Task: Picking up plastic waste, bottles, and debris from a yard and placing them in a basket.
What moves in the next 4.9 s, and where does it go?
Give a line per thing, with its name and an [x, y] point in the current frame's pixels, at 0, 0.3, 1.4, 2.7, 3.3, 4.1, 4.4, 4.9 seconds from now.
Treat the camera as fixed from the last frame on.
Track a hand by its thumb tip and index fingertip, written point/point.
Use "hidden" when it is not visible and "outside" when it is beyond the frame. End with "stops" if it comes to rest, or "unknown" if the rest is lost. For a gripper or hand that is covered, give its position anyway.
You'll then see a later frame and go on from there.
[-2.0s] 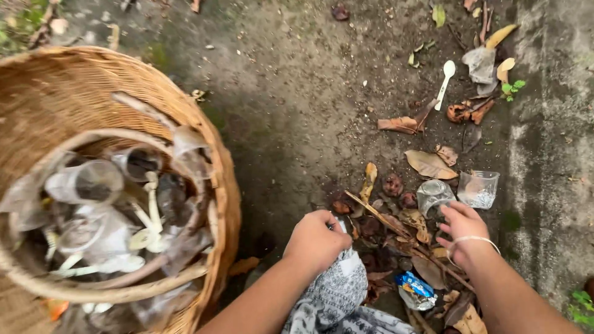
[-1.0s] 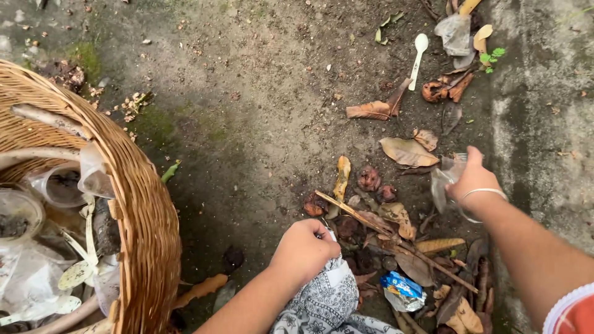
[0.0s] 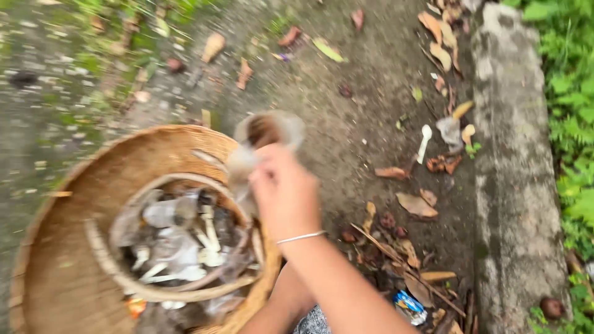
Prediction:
clear plastic cup: [270, 133] [243, 191] [265, 196] hidden hidden hidden hidden hidden
left hand: [340, 276]/[330, 266] [299, 287]/[293, 274] [346, 287]/[337, 282] [570, 166]/[558, 164] outside outside outside outside
right hand: [263, 172]/[269, 153] [238, 219]/[245, 208] [468, 309]/[465, 307] outside outside outside outside outside

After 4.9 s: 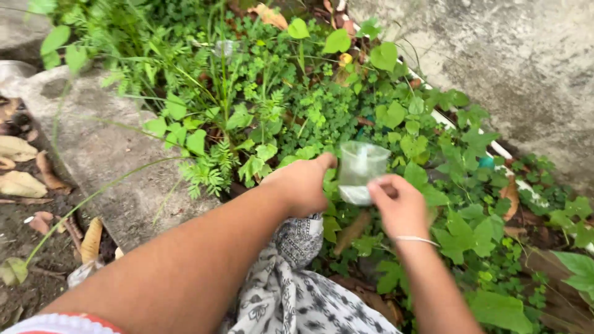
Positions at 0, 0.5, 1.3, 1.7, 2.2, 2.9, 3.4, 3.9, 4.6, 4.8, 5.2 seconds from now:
clear plastic cup: [362, 172] [326, 165] [353, 154] [358, 160] [363, 161] [320, 133] [325, 132] [327, 136] [332, 136] stops
clear plastic cup: hidden hidden hidden hidden [501, 232] [351, 169] [362, 167] [360, 172] [364, 170] stops
clear plastic cup: hidden hidden hidden hidden hidden hidden hidden hidden hidden [484, 174] [470, 176]
left hand: [317, 205]/[330, 170] [313, 169]/[313, 141] [349, 160]/[347, 160] [355, 163]/[351, 164] [362, 166]/[358, 165] [340, 166]/[328, 160] [336, 159]/[331, 151] [339, 163]/[332, 154] [343, 160]/[335, 151] [341, 161]/[334, 152] [346, 158]/[337, 149]
right hand: [370, 190]/[373, 191] [336, 180]/[339, 180] [484, 297]/[494, 291] [488, 281]/[495, 271] [527, 235]/[526, 236] [366, 167]/[368, 170] [485, 177]/[516, 161] [483, 194]/[494, 193] [482, 186]/[489, 180] [493, 196]/[512, 194] [475, 180]/[477, 165]

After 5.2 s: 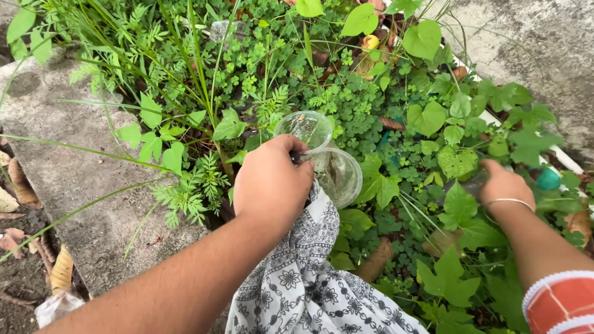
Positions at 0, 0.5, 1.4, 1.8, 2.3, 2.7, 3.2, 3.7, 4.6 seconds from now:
clear plastic cup: [304, 131] [298, 132] [209, 129] [200, 134] [222, 133] [240, 136] [232, 127] [198, 116] [205, 155]
clear plastic cup: [335, 176] [329, 178] [250, 177] [234, 188] [245, 191] hidden hidden hidden [240, 208]
clear plastic cup: [481, 178] [500, 160] [271, 122] [261, 133] [280, 115] [286, 176] [279, 184] [294, 187] [270, 195]
left hand: [310, 164]/[303, 152] [304, 167]/[298, 154] [216, 162]/[215, 149] [196, 177]/[202, 163] [213, 174]/[219, 163] [216, 180]/[215, 180] [215, 187]/[223, 175] [200, 177]/[210, 167] [208, 189]/[258, 156]
right hand: [486, 183]/[490, 165] [503, 179]/[503, 178] [289, 146]/[296, 146] [276, 149]/[284, 145] [303, 130]/[309, 131] [278, 133]/[289, 134] [262, 133]/[269, 145] [301, 164]/[294, 138] [257, 168]/[273, 127]

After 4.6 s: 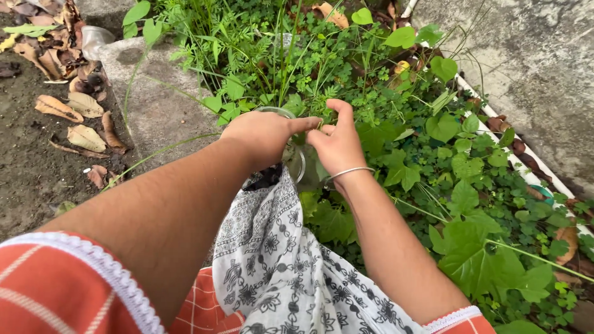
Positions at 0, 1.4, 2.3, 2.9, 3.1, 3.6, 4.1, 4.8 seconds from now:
clear plastic cup: [274, 116] [249, 103] [254, 100] [272, 103] [260, 101] [255, 108] [260, 99] [249, 102]
clear plastic cup: [293, 164] [285, 152] [286, 147] [292, 156] [286, 164] [280, 165] [279, 158] [279, 149]
clear plastic cup: [313, 162] [297, 125] [299, 116] [310, 131] [304, 149] [301, 147] [302, 128] [292, 121]
crumpled clear plastic cup: hidden [443, 191] [450, 195] [338, 118] [284, 95] [277, 92] [272, 76] [251, 74]
left hand: [272, 144]/[315, 124] [266, 140]/[271, 135] [270, 133]/[278, 130] [281, 140]/[286, 138] [281, 145]/[281, 152] [272, 145]/[270, 151] [279, 135]/[278, 137] [267, 132]/[272, 135]
right hand: [310, 135]/[328, 104] [507, 234]/[517, 232] [444, 203]/[461, 206] [342, 129]/[347, 126] [301, 112]/[300, 107] [296, 114]/[289, 109] [317, 109]/[316, 104] [419, 151]/[428, 151]

